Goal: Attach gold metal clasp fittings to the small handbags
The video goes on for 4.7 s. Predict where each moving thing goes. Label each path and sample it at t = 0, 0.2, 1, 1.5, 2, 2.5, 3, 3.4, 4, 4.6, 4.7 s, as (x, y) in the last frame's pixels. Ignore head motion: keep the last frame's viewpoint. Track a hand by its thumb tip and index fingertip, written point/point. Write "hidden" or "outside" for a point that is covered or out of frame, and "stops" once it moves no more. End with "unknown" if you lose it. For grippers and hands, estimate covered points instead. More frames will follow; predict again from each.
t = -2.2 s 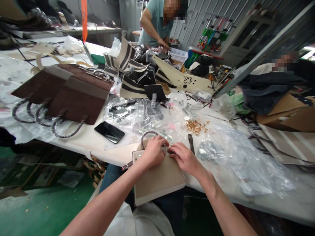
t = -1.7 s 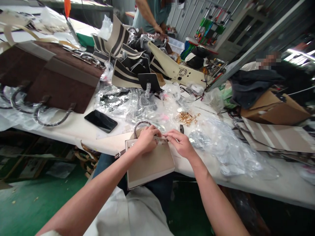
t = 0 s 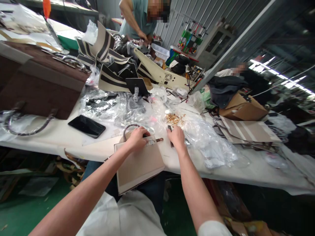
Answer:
flat dark metal tool: (171, 136) (173, 136) (157, 137) (157, 137) (152, 131) (153, 138) (149, 130) (150, 135) (154, 138) (153, 138) (151, 138)
left hand: (146, 141)/(150, 138) (146, 141)/(150, 139) (144, 142)/(149, 140) (145, 141)/(149, 140) (146, 141)/(149, 139) (144, 143)/(149, 140) (144, 143)/(149, 139) (144, 143)/(149, 140) (143, 143)/(148, 140) (116, 151)/(118, 150) (117, 151)/(119, 149)
right hand: (169, 130)/(171, 128) (169, 127)/(171, 127) (157, 125)/(159, 139) (159, 123)/(161, 137) (145, 112)/(154, 125) (154, 122)/(159, 137) (148, 110)/(156, 125) (149, 120)/(155, 133) (157, 122)/(159, 136) (155, 121)/(158, 135) (152, 121)/(157, 135)

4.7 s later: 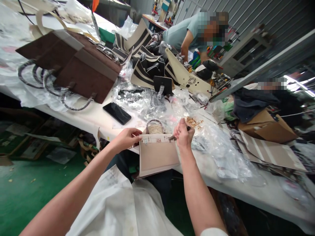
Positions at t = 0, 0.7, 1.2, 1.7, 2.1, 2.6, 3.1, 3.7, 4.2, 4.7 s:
small beige handbag panel with handle: (158, 153) (150, 154) (151, 153) (147, 150) (148, 147) (150, 151) (149, 153) (152, 154) (149, 152) (148, 151)
flat dark metal tool: (180, 133) (154, 136) (156, 138) (152, 135) (153, 134) (152, 132) (155, 132) (154, 127) (149, 127) (162, 133)
right hand: (183, 118)/(182, 132) (157, 121)/(157, 137) (158, 125)/(157, 139) (152, 122)/(154, 137) (152, 121)/(154, 136) (151, 113)/(156, 129) (159, 113)/(161, 130) (155, 106)/(159, 124) (148, 105)/(154, 121) unknown

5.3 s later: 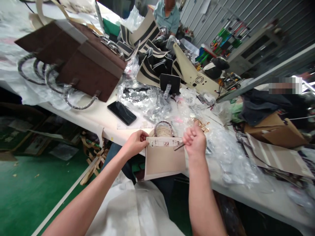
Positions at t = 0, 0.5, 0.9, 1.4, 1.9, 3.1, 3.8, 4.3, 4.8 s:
small beige handbag panel with handle: (165, 156) (168, 156) (168, 156) (167, 155) (166, 155) (166, 148) stops
flat dark metal tool: (186, 142) (198, 146) (197, 149) stops
long cream tape strip: (100, 134) (100, 134) (100, 134) (100, 134) (100, 134) (95, 140) (92, 132) (145, 147) (154, 153)
left hand: (147, 143)/(148, 137) (154, 141)/(150, 137) (151, 141)/(151, 138) (149, 138)/(151, 136) (148, 151)/(153, 144) (90, 143)/(89, 142) (89, 136)/(94, 142) (133, 151)/(131, 157) (151, 162)/(146, 154)
right hand: (194, 120)/(193, 134) (195, 131)/(196, 134) (187, 140)/(183, 134) (181, 140)/(178, 136) (182, 140)/(178, 137) (181, 142)/(185, 132) (154, 147)/(150, 144) (162, 146)/(158, 140) (169, 152)/(167, 152)

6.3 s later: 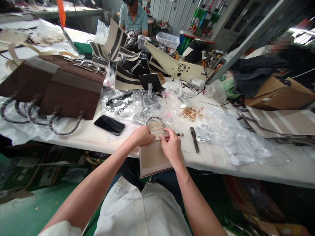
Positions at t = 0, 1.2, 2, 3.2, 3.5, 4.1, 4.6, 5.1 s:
long cream tape strip: (157, 137) (152, 138) (113, 167) (142, 158) (143, 152) (145, 147) stops
left hand: (153, 137)/(149, 142) (151, 140)/(148, 145) (136, 141)/(129, 154) (147, 159)/(149, 153) (148, 153)/(147, 163) (151, 146)/(150, 153) (151, 145)/(150, 152) (152, 147)/(149, 154)
right hand: (162, 136)/(163, 130) (156, 136)/(155, 139) (155, 143)/(153, 137) (145, 155)/(145, 158) (148, 147)/(148, 150) (146, 137)/(142, 139) (146, 137)/(143, 134) (145, 141)/(142, 142)

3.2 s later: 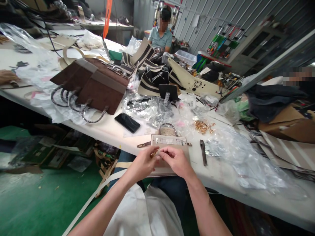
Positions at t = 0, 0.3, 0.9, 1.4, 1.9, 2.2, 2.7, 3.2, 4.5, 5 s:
long cream tape strip: (156, 155) (157, 151) (158, 146) (158, 145) (158, 146) (158, 146) (155, 147) (156, 160) (183, 156) (185, 150)
left hand: (161, 157)/(162, 152) (162, 151)/(159, 161) (165, 146)/(162, 153) (164, 145)/(161, 153) (164, 148)/(161, 154) (165, 151)/(162, 156) (167, 151)/(164, 158) (162, 160)/(157, 169) (185, 161)/(183, 169) (189, 150)/(189, 156)
right hand: (159, 153)/(158, 156) (163, 147)/(161, 150) (160, 138)/(156, 139) (160, 138)/(157, 135) (159, 141)/(155, 142) (159, 141)/(157, 146) (158, 140)/(158, 146) (161, 147)/(154, 141) (189, 150)/(187, 152) (186, 141)/(183, 143)

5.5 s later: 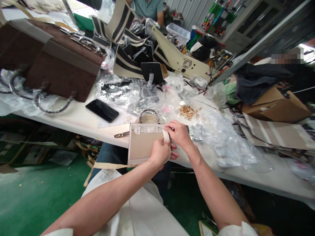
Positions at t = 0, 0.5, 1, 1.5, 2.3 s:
long cream tape strip: (166, 136) (168, 138) (166, 138) (168, 139) (153, 141)
left hand: (171, 138)/(170, 142) (173, 140)/(172, 143) (172, 142)/(174, 144) (173, 144)/(174, 147) (154, 146)/(154, 151)

